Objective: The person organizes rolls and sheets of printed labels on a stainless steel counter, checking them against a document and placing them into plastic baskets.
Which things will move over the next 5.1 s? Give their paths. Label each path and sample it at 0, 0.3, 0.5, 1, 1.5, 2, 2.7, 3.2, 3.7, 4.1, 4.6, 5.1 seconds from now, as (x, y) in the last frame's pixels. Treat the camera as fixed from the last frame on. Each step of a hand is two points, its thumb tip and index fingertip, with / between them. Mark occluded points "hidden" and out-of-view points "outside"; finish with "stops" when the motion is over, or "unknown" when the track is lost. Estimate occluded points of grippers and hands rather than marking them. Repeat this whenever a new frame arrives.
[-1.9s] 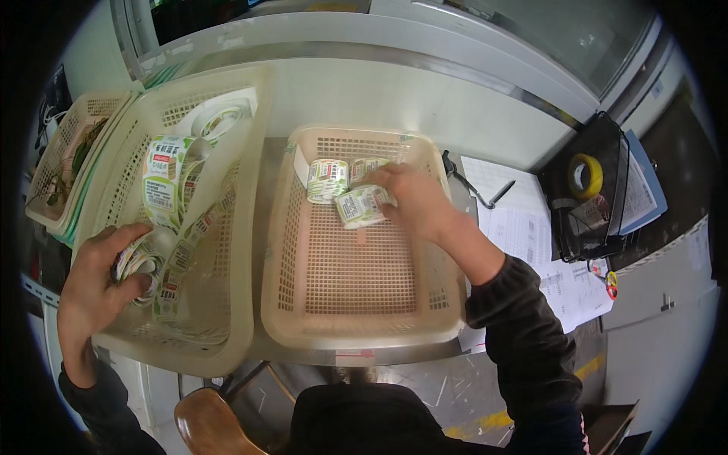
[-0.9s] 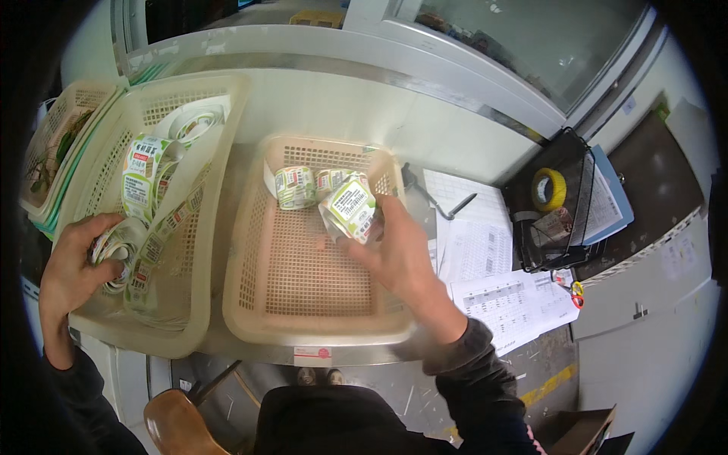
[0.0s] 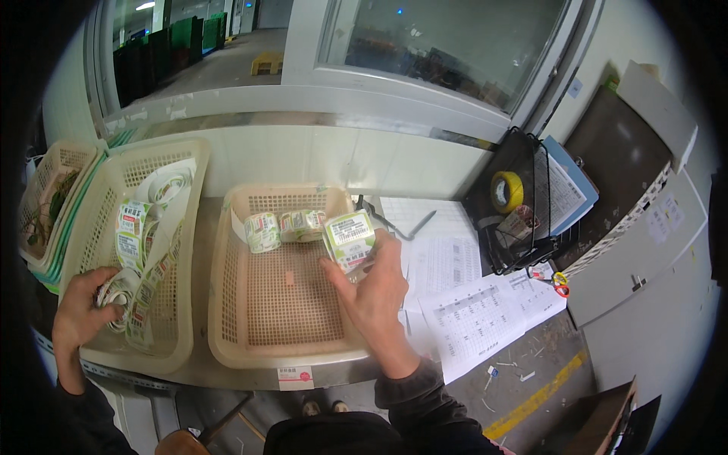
green and white label roll: (350, 240) (355, 239) (356, 238) (355, 241) (353, 241) (292, 287) (297, 290) stops
green and white label roll: (303, 225) (303, 225) (303, 225) (303, 225) (303, 225) (303, 225) (295, 226) (323, 207) (328, 213) (328, 216) (323, 219) (311, 227)
left hand: (116, 316)/(118, 278) (117, 316)/(118, 278) (118, 315)/(118, 277) (118, 316)/(118, 278) (116, 315)/(117, 276) (117, 316)/(118, 276) (117, 316)/(118, 277) (118, 317)/(118, 280) (118, 319)/(118, 280) (117, 316)/(117, 278) (116, 317)/(117, 278) (105, 297)/(99, 258)
right hand: (329, 264)/(370, 241) (331, 261)/(374, 238) (330, 260)/(373, 238) (330, 261)/(373, 234) (325, 262)/(368, 239) (305, 312)/(320, 281) (309, 240)/(310, 212) (313, 238)/(344, 211) (322, 243)/(355, 219) (322, 245)/(354, 222) (317, 249)/(349, 225) (314, 257)/(340, 232)

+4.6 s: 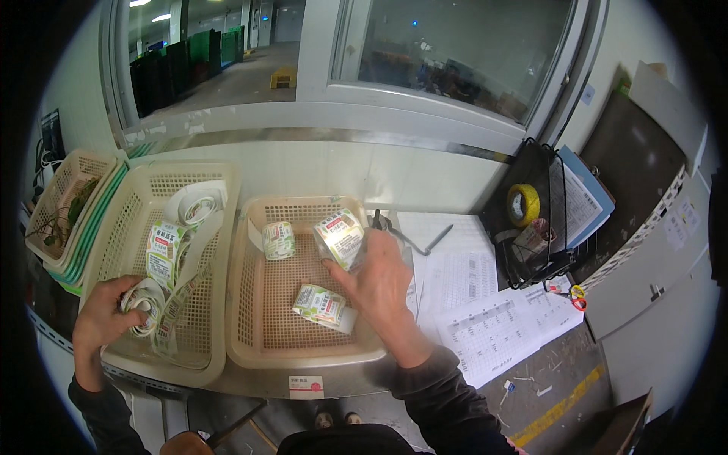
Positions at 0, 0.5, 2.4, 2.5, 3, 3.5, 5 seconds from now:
pink plastic basket: (306, 282) (306, 282) (306, 282) (306, 282) (306, 282) (306, 282) (549, 326)
cream plastic basket: (163, 273) (169, 274) (166, 274) (166, 271) (170, 273) (173, 278) (242, 258)
loosely coiled label strip: (142, 305) (135, 292) (137, 294) (137, 291) (141, 291) (141, 293) (246, 292)
label roll with white tail: (279, 240) (279, 240) (328, 230) (333, 233) (327, 241) (295, 270) hidden
left hand: (140, 322)/(143, 286) (130, 303)/(125, 267) (127, 288)/(112, 248) (126, 288)/(112, 248) (128, 287)/(114, 248) (133, 286)/(117, 250) (163, 243)/(164, 242)
right hand: (335, 265)/(365, 242) (332, 272)/(357, 248) (329, 224)/(308, 209) (335, 227)/(313, 212) (327, 236)/(306, 221) (310, 259)/(287, 245) (598, 319)/(605, 294)

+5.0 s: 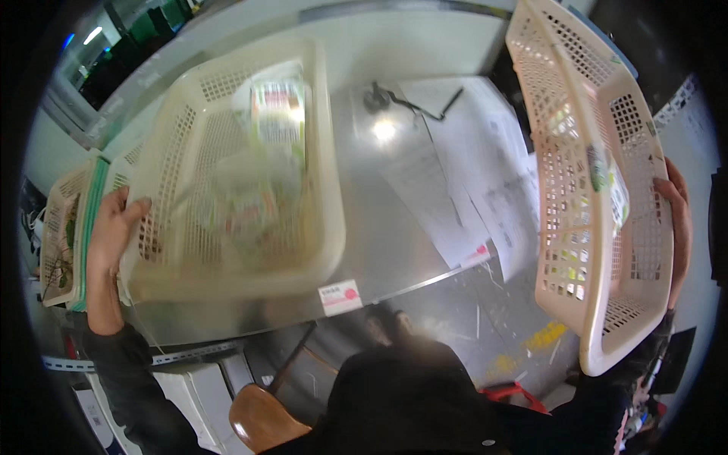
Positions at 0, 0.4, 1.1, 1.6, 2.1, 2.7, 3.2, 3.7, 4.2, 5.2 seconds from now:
pink plastic basket: (597, 193) (618, 234) (521, 193) (417, 180) (418, 185) (463, 255) (427, 208) (496, 186) stops
cream plastic basket: (237, 176) (276, 184) (407, 156) stops
loosely coiled label strip: (248, 210) (305, 190) hidden hidden hidden (373, 186) stops
green and white label roll: hidden (628, 272) (553, 244) (448, 243) (470, 274) (491, 306) (452, 245) (502, 230) stops
green and white label roll: hidden hidden (501, 253) (390, 253) (414, 305) (461, 333) (418, 267) (500, 241) stops
label roll with white tail: hidden hidden (521, 202) (440, 204) (466, 234) (496, 269) (457, 211) (524, 192) stops
printed table sheet: (512, 210) (512, 210) (512, 210) (528, 207) (574, 198) (574, 198) (556, 195) (545, 197) (548, 200) (553, 203)
black pen: (452, 102) (452, 102) (452, 102) (452, 102) (452, 102) (474, 106) (502, 100) stops
left hand: (146, 199)/(149, 198) (206, 214)/(201, 208) (415, 247)/(397, 203) (353, 219)/(322, 187) (380, 273)/(334, 238) (423, 343)/(403, 320) (370, 266)/(349, 252) (499, 274)/(493, 244) (527, 294)/(529, 265) (525, 274)/(523, 242)
right hand: (653, 190)/(653, 163) (668, 244)/(670, 224) (578, 178)/(574, 164) (599, 195)/(596, 190) (542, 155)/(540, 144) (457, 106)/(452, 101) (555, 180)/(549, 167) (553, 299)/(547, 290) (550, 240)/(542, 255) (566, 239)/(560, 251)

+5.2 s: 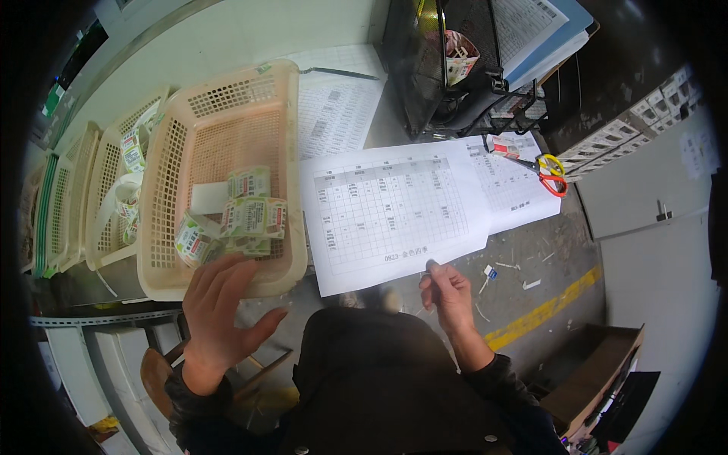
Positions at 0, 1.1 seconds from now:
printed table sheet: (395, 214) (436, 207)
left hand: (277, 308)/(253, 269) (390, 326)/(398, 304)
right hand: (437, 263)/(427, 278) (461, 300)/(451, 308)

